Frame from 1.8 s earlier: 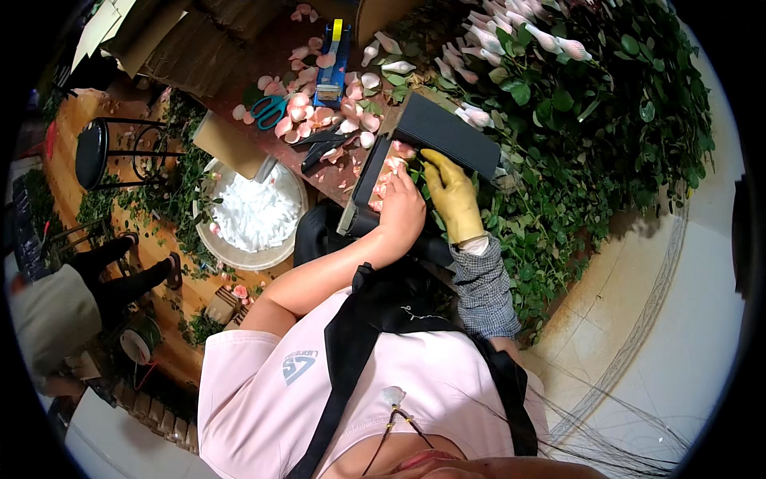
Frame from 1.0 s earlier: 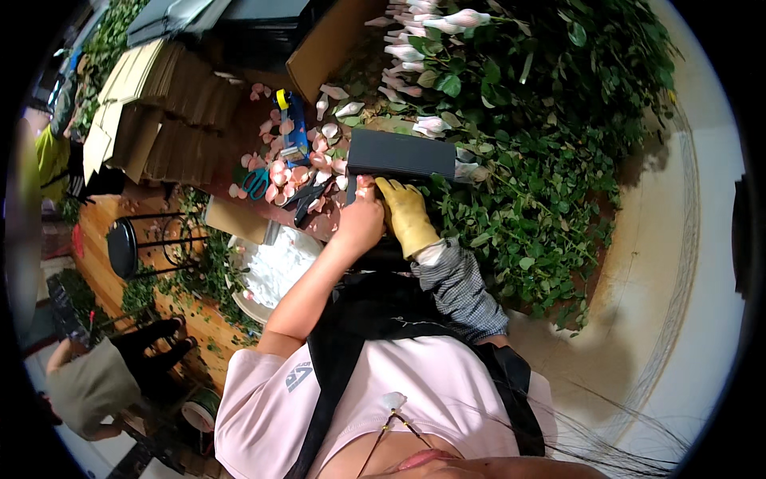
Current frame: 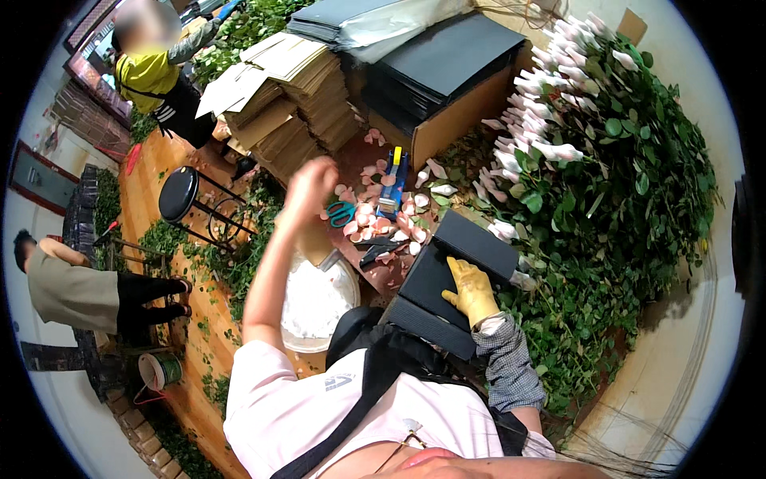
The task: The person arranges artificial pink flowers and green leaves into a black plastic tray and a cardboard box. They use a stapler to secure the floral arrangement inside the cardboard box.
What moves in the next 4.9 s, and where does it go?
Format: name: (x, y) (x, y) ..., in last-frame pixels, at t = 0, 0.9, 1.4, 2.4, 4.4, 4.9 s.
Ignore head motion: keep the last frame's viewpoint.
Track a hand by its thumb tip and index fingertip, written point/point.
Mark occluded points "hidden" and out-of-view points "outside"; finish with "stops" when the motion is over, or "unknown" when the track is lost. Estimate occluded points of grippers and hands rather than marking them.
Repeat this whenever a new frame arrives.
black corrugated wrapping sheet: (445, 283) (449, 285) (463, 285) stops
small brown cardboard piece: hidden (385, 224) (429, 278) (424, 275) hidden (432, 265)
pink rose with leafy stem: hidden hidden hidden hidden (468, 316) (443, 309)
left hand: (332, 173)/(331, 162) (366, 214)/(366, 210) (422, 260)/(418, 261) (412, 323)/(418, 297) (432, 265)/(426, 269) (415, 291)/(423, 274)
right hand: (446, 295)/(453, 258) (446, 296)/(452, 263) (457, 284)/(461, 273) (562, 260)/(563, 252) (519, 346)/(515, 342) (489, 354)/(522, 336)

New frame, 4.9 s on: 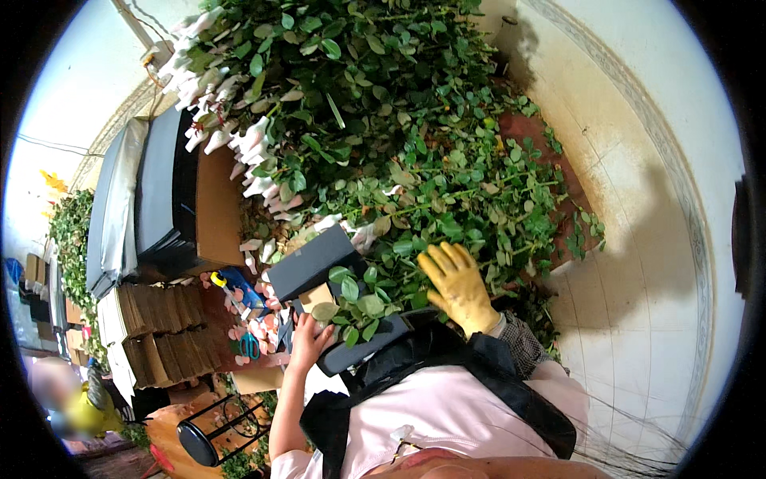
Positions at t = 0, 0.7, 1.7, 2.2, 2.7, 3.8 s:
pink rose with leafy stem: hidden hidden (321, 154) (300, 179) (368, 285) (368, 298)
right hand: (429, 294)/(427, 255) (439, 290)/(422, 263) (377, 127)/(374, 125) (399, 128)/(392, 123) (460, 253)/(457, 254) (400, 170)/(398, 168)

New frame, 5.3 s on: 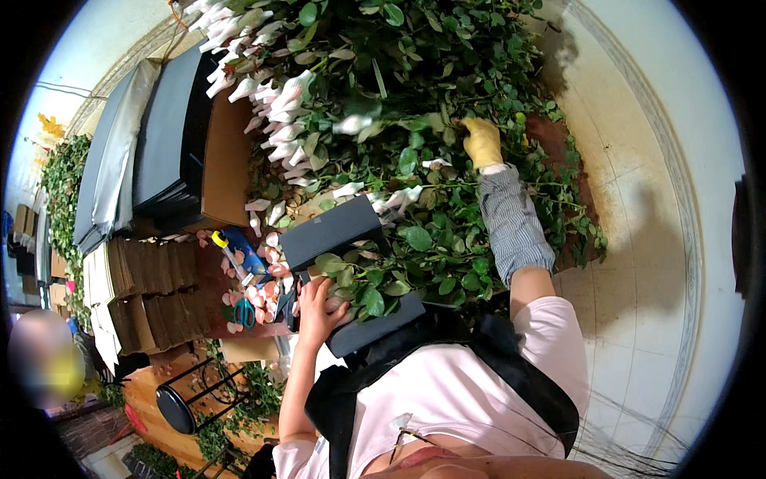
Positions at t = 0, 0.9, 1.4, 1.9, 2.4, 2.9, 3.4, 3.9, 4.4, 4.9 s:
pink rose with leafy stem: (407, 123) (372, 257) (364, 275) stops
pink rose with leafy stem: hidden hidden hidden hidden hidden (395, 109) (381, 187) (380, 249) (358, 247) (358, 247)
left hand: (343, 308)/(330, 282) (346, 303)/(329, 279) (339, 306)/(321, 285) (342, 310)/(325, 288) (339, 310)/(320, 287) (340, 308)/(322, 285) (346, 301)/(325, 277) (351, 301)/(330, 277) (343, 300)/(329, 270) (333, 314)/(323, 314)
right hand: (463, 136)/(457, 125) (433, 245)/(420, 242) (421, 220)/(408, 203) (432, 198)/(430, 195) (433, 163)/(433, 161) (468, 129)/(462, 124) (489, 167)/(483, 163) (469, 237)/(466, 237) (454, 238)/(453, 220) (356, 304)/(355, 298)

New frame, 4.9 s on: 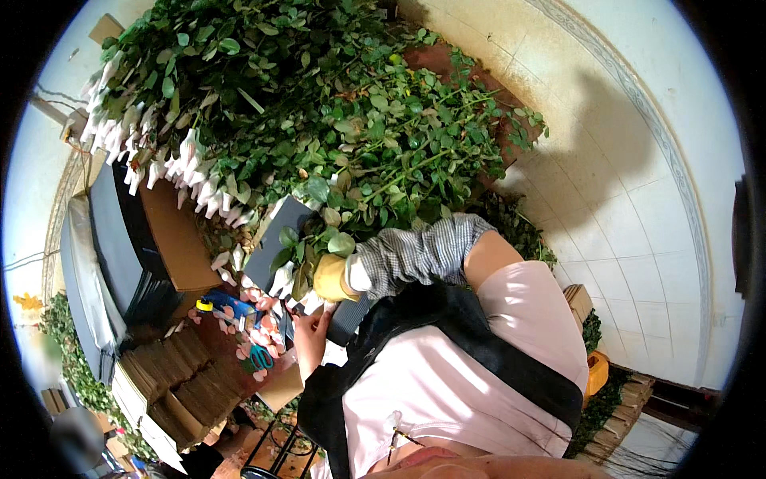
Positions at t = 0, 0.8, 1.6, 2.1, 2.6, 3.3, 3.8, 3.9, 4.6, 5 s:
pink rose with leafy stem: (333, 265) (333, 265) (317, 276) (312, 277) stops
pink rose with leafy stem: (314, 249) (314, 249) (314, 249) (314, 249) (310, 247) (309, 249) (285, 272) (285, 272) (291, 261) (276, 258)
white foam net sleeves: hidden (309, 314) (293, 327) (288, 323) (272, 305) (306, 389) hidden hidden hidden hidden
left hand: (326, 312)/(320, 318) (309, 305)/(315, 312) (291, 315)/(290, 320) (276, 320)/(278, 319) (272, 314)/(273, 316) (313, 389)/(302, 395) (248, 441)/(275, 442) (259, 439)/(265, 454) (278, 428)/(265, 431) (285, 324)/(290, 321)
right hand: (339, 293)/(336, 288) (343, 275)/(341, 271) (327, 272)/(325, 261) (324, 260)/(324, 257) (322, 269)/(326, 269) (319, 254)/(321, 246) (319, 281)/(300, 277) (322, 276)/(302, 272) (317, 262)/(314, 250) (312, 261)/(311, 254)

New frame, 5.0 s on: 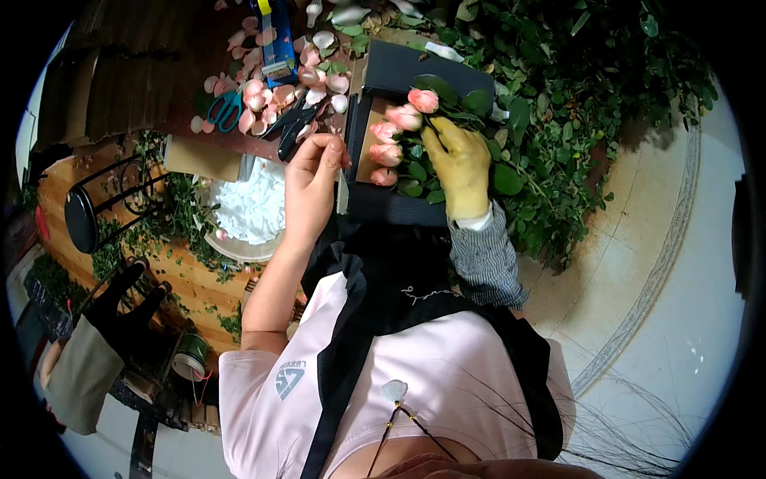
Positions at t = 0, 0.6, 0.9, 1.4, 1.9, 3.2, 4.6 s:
pink rose with leafy stem: (449, 110) (449, 110) (449, 110) (449, 110) (455, 109) (612, 275) hidden
pink rose with leafy stem: (413, 120) (434, 127) (435, 128) (428, 126) (417, 120) hidden hidden
left hand: (342, 146)/(347, 148) (430, 139)/(424, 114) (431, 139)/(425, 117) (425, 140)/(420, 110) (406, 122)/(403, 101) (368, 140)/(389, 124) (377, 157)/(380, 126)
right hand: (426, 131)/(433, 126) (440, 144)/(441, 124) (440, 141)/(440, 118) (436, 144)/(440, 125) (500, 147)/(508, 135) (594, 296)/(605, 274) (507, 151)/(504, 125)

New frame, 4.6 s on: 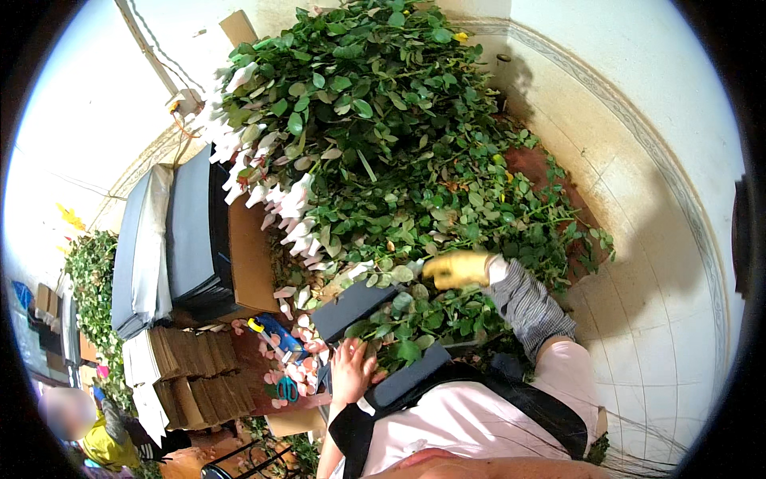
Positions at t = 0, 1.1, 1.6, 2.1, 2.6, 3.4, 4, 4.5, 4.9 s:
pink rose with leafy stem: hidden (328, 84) (273, 140) (383, 277) (449, 276) (435, 305) (380, 321) stops
white foam net sleeve: hidden (249, 101) (187, 180) (290, 337) (310, 411) hidden hidden hidden hidden
right hand: (437, 283)/(425, 270) (406, 68)/(395, 63) (352, 107)/(343, 102) (481, 196)/(460, 194) (546, 254)/(539, 246) (519, 268)/(507, 263) (400, 370)/(379, 357) (396, 370)/(391, 349) (395, 373)/(392, 354)

